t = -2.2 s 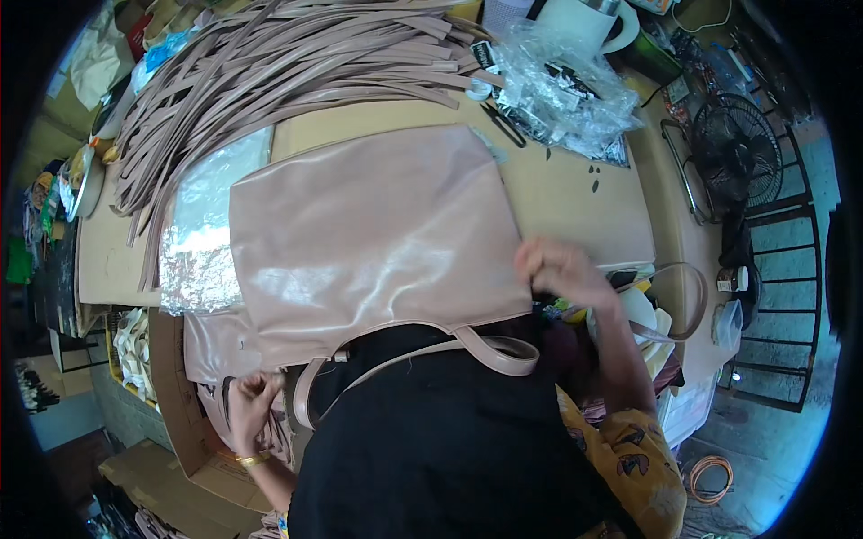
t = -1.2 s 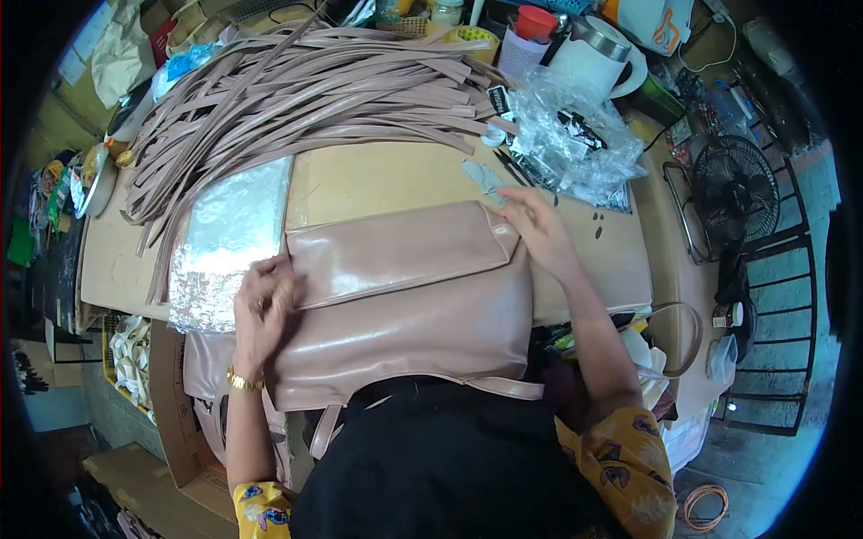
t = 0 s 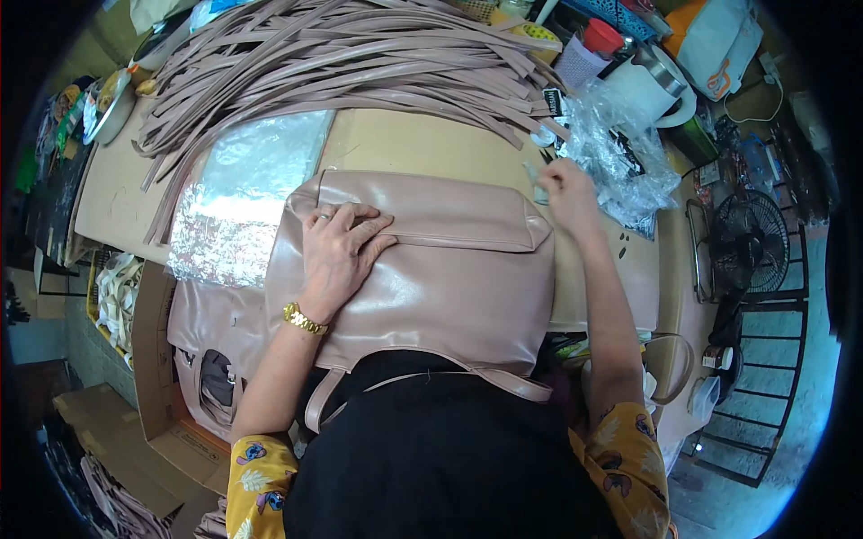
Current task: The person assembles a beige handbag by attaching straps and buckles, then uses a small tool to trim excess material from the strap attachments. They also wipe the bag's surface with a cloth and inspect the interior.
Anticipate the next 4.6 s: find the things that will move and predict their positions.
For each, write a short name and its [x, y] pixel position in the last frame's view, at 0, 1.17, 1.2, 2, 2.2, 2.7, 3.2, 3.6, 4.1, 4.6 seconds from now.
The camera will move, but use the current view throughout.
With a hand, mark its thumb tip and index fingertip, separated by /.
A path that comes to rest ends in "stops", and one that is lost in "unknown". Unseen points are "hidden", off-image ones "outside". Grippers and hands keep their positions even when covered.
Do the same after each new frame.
small pale green cloth: [537, 186] [414, 234] [415, 234] [433, 240] [409, 237] [466, 254] [429, 209] [416, 190] [450, 184] [412, 202]
left hand: [390, 242]/[386, 217] [398, 238]/[384, 237] [396, 239]/[381, 238] [396, 239]/[380, 239] [397, 240]/[381, 239] [418, 220]/[412, 191] [422, 244]/[415, 218] [417, 238]/[412, 210] [399, 210]/[399, 201] [397, 212]/[398, 208]
right hand: [538, 185]/[540, 175] [425, 230]/[430, 230] [439, 234]/[443, 232] [435, 239]/[438, 236] [423, 236]/[424, 233] [475, 250]/[475, 242] [440, 211]/[443, 210] [429, 193]/[430, 194] [456, 197]/[455, 196] [428, 208]/[428, 209]

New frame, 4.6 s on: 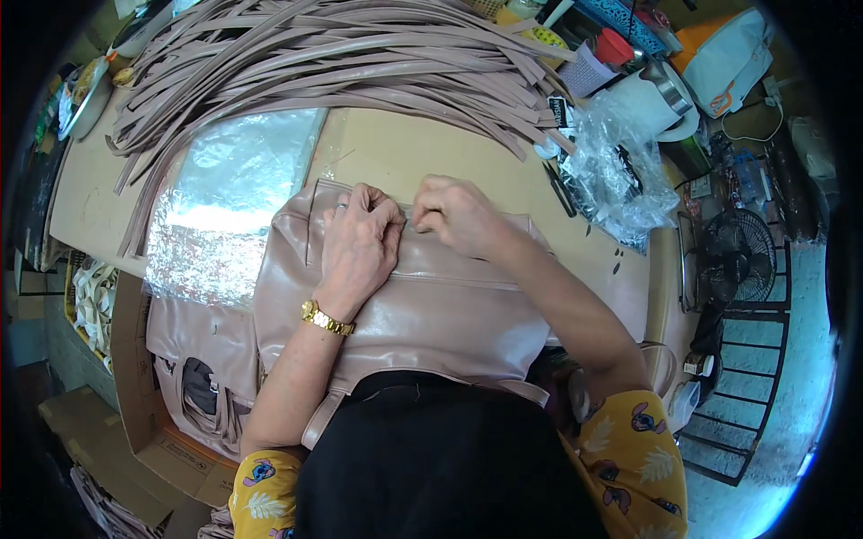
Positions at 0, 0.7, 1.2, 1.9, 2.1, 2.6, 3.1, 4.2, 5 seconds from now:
beige leather handbag: [402, 286] [405, 284] [405, 287] [427, 288] [442, 284] [411, 159] [403, 177] [400, 185] [390, 185]
small pale green cloth: [410, 216] [410, 214] [436, 218] [535, 247] [605, 260] [540, 232] [449, 283] [391, 281] [323, 264]
left hand: [392, 225]/[394, 221] [394, 224]/[392, 220] [393, 224]/[394, 219] [414, 259]/[423, 230] [416, 183]/[403, 177] [482, 277]/[466, 206] [471, 310]/[458, 205] [347, 300]/[334, 230] [340, 294]/[311, 217]
right hand: [426, 220]/[426, 222] [423, 220]/[424, 220] [434, 219]/[435, 217] [537, 261]/[537, 256] [601, 267]/[603, 263] [539, 230]/[539, 223] [460, 275]/[461, 271] [401, 271]/[397, 267] [329, 268]/[335, 268]

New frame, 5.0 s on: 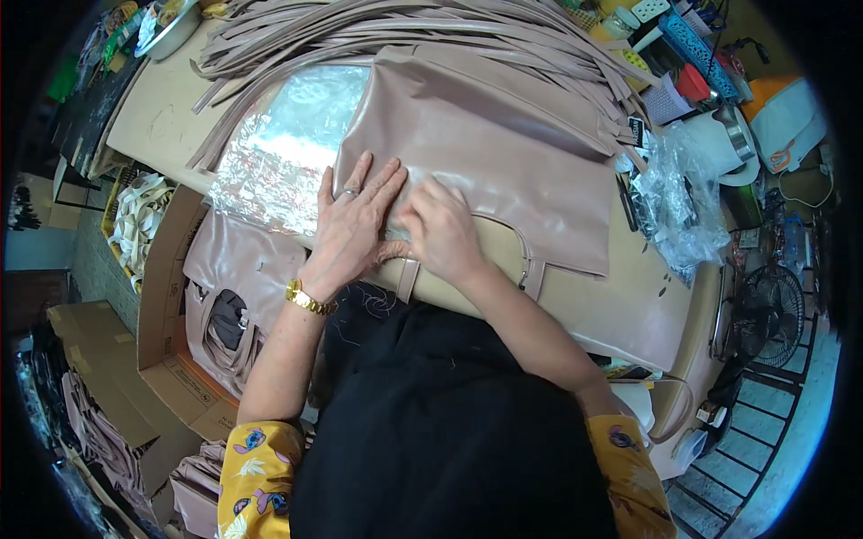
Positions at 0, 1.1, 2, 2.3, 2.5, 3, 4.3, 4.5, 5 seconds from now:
beige leather handbag: [479, 159] [491, 158] [524, 183] [514, 179] [513, 195] hidden [441, 254] [441, 252] [447, 257]
small pale green cloth: [402, 216] [404, 226] [637, 269] [638, 273] [633, 267] [622, 254] [555, 193] [540, 181] [536, 183]
left hand: [409, 250]/[399, 170] [410, 251]/[399, 166] [468, 151]/[483, 102] [503, 113]/[495, 91] [495, 107]/[481, 88] unknown
right hand: [407, 221]/[412, 222] [404, 213]/[410, 211] [631, 258]/[631, 258] [618, 253]/[626, 256] [614, 257]/[623, 255] [626, 249]/[631, 245] [525, 168]/[522, 167] [529, 170]/[529, 171] [540, 198]/[540, 193]

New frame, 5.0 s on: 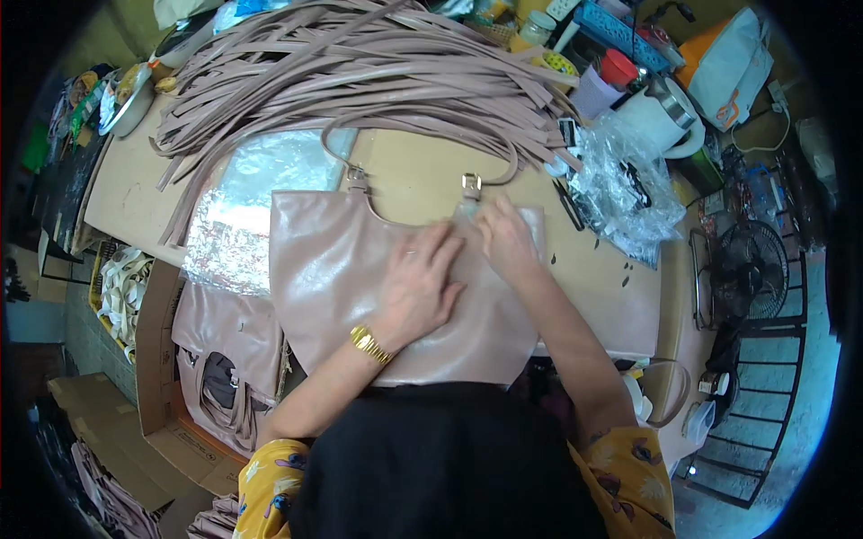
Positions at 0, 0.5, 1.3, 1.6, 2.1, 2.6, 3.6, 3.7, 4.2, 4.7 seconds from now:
small pale green cloth: [467, 212] [352, 199] [370, 204] [357, 203] [563, 202] [544, 186] stops
black thread snips: [568, 205] [568, 205] [568, 205] [568, 205] [568, 205] [568, 205] [563, 211] [565, 211] [540, 205] [405, 237]
left hand: [459, 284]/[442, 224] [397, 270]/[353, 215] [399, 268]/[355, 215] [396, 268]/[352, 215] [403, 236]/[401, 216] [403, 238]/[396, 230] [405, 245]/[405, 235] [406, 240]/[404, 238] [395, 225]/[391, 228] [397, 247]/[388, 206]
right hand: [482, 222]/[481, 218] [357, 195]/[356, 190] [375, 203]/[374, 201] [366, 205]/[366, 201] [565, 207]/[565, 194] [418, 233]/[415, 227] [574, 215]/[575, 204] [577, 214]/[575, 203] [540, 219]/[545, 197] [425, 240]/[417, 229]

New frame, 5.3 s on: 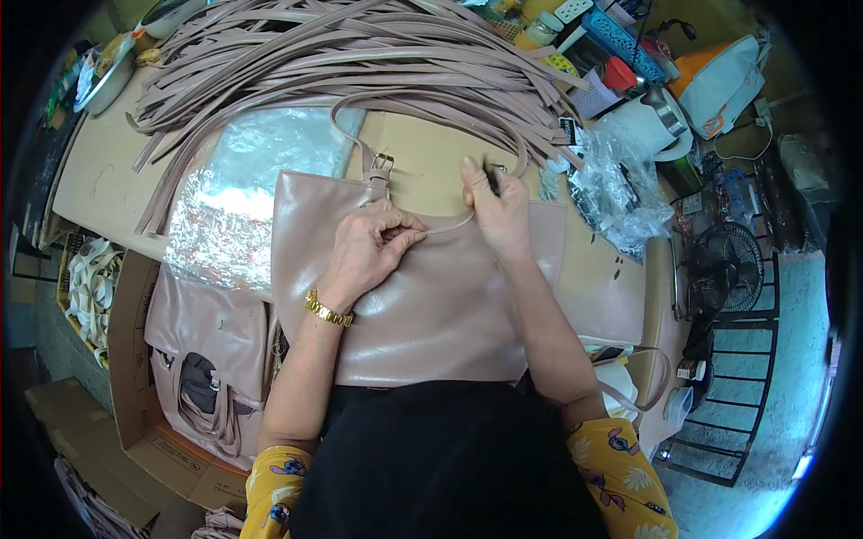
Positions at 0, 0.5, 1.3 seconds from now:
black thread snips: [491, 179] [458, 253] [449, 241]
left hand: [414, 239]/[415, 222] [404, 241]/[401, 232] [403, 238]/[395, 241]
right hand: [452, 183]/[461, 184] [464, 253]/[457, 231] [443, 251]/[447, 230]

